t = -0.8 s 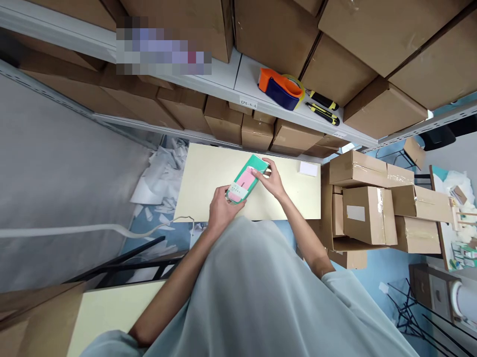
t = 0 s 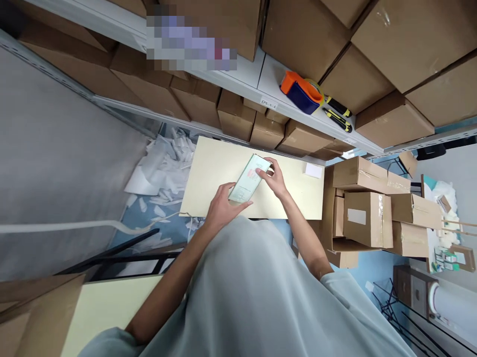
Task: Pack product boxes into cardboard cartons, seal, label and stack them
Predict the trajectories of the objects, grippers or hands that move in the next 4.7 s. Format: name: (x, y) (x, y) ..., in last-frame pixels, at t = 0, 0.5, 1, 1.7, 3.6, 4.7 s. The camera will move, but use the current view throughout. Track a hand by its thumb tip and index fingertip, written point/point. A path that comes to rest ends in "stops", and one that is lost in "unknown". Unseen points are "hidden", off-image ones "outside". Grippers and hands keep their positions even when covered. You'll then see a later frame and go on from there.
green and pink product box: (250, 179) (233, 175) (219, 165) (206, 158) stops
left hand: (248, 200)/(236, 185) (213, 187)/(212, 182) (199, 171)/(197, 168) (123, 255)/(114, 253) outside unknown
right hand: (255, 168)/(261, 159) (223, 159)/(232, 152) (205, 150)/(214, 143) (187, 184)/(191, 162) outside (225, 307)/(243, 217)

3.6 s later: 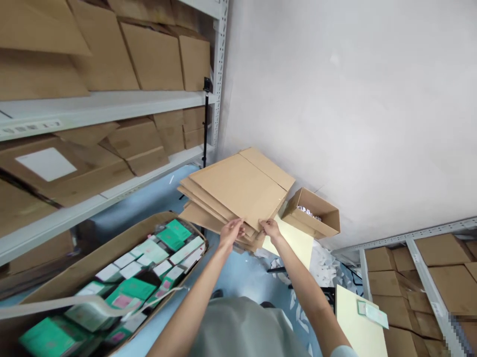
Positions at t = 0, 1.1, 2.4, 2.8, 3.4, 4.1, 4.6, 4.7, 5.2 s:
long brown cardboard carton: (244, 185) (387, 255) outside outside outside outside outside outside outside
left hand: (245, 217)/(241, 220) (352, 236)/(350, 231) (406, 346)/(398, 342) (420, 328)/(408, 325) outside/(451, 349) outside/(439, 347) unknown
right hand: (256, 215)/(263, 223) outside unknown

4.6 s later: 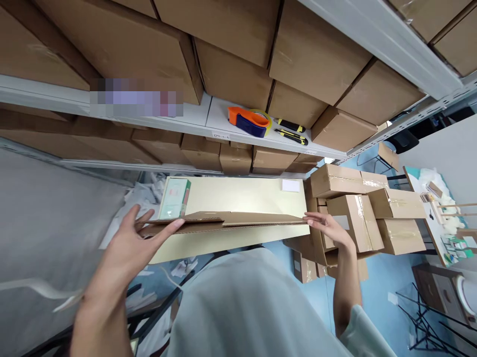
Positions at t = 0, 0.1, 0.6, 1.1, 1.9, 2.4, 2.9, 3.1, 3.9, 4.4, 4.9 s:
long brown cardboard carton: (227, 220) (227, 220) (234, 223) (247, 213) (224, 216) (221, 243) (229, 239) (231, 226) (243, 215) (250, 198) (253, 211)
right hand: (307, 222)/(303, 214) (307, 221)/(303, 213) (303, 221)/(299, 212) (293, 217)/(286, 217) (302, 220)/(293, 221) (295, 227)/(289, 227) (299, 223)/(310, 229) (295, 232)/(296, 240) (302, 207)/(304, 217) (302, 181)/(304, 188) (299, 208)/(300, 211)

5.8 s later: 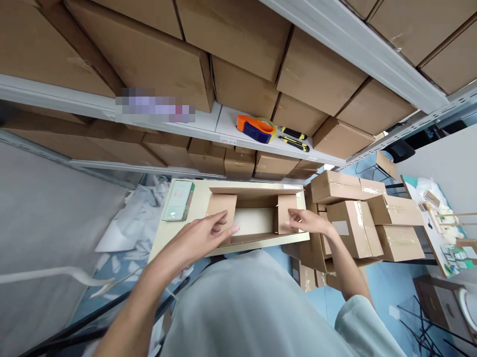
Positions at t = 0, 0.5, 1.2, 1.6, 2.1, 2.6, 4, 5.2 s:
long brown cardboard carton: (253, 215) (250, 213) (251, 214) (249, 215) (248, 213) (225, 219) stops
orange and blue tape dispenser: (256, 129) (256, 129) (256, 129) (256, 129) (256, 129) (256, 129) (261, 174) (264, 220)
left hand: (234, 231)/(229, 222) (227, 214)/(210, 183) (222, 209)/(217, 208) (223, 210)/(214, 210) (222, 208)/(216, 208) (221, 180)/(221, 180) (235, 204)/(240, 205) (106, 336)/(122, 310)
right hand: (285, 226)/(287, 221) (285, 215)/(299, 188) (291, 204)/(291, 195) (292, 209)/(295, 202) (290, 208)/(295, 198) (279, 182)/(272, 174) (242, 197)/(245, 187) (237, 248)/(230, 262)

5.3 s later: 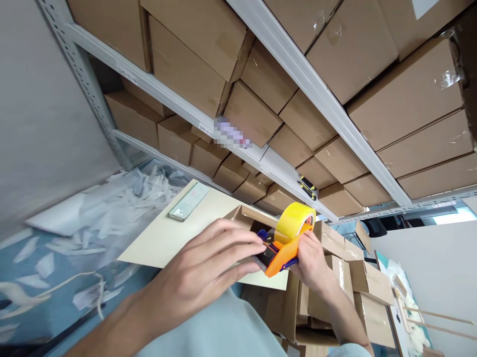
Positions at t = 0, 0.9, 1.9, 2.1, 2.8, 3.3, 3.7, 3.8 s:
long brown cardboard carton: (252, 223) (252, 223) (239, 232) (241, 236) (245, 241) (251, 240) (254, 241) (258, 241)
orange and blue tape dispenser: (287, 243) (252, 276) (267, 222) (264, 222) (263, 230) (272, 235) (284, 243) (291, 246)
left hand: (251, 262)/(268, 251) (210, 241)/(209, 255) (226, 221)/(223, 229) (230, 223)/(227, 228) (244, 246)/(250, 230) (242, 245)/(244, 234) stops
right hand: (289, 248)/(285, 257) (249, 293)/(265, 287) (252, 217)/(271, 228) (247, 220)/(267, 228) (236, 233)/(258, 238) (248, 240)/(270, 245) (274, 248)/(286, 253) (283, 249)/(294, 256)

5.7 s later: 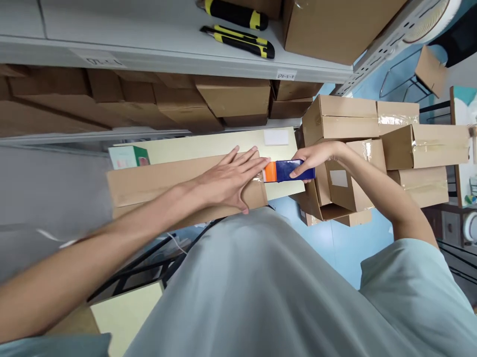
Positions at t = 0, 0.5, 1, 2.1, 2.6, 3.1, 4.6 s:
long brown cardboard carton: (188, 192) (195, 196) (189, 198) (190, 200) (190, 200) hidden (226, 183)
orange and blue tape dispenser: (289, 171) (296, 172) (299, 176) (156, 13) outside outside outside
left hand: (257, 211)/(271, 160) (256, 208)/(267, 164) (253, 206)/(265, 174) (196, 97)/(147, 19) (156, 92)/(98, 29) unknown
right hand: (287, 185)/(299, 180) (300, 185)/(309, 182) (295, 186)/(312, 186) (156, 32)/(161, 17) outside (251, 165)/(268, 136) (260, 173)/(268, 165)

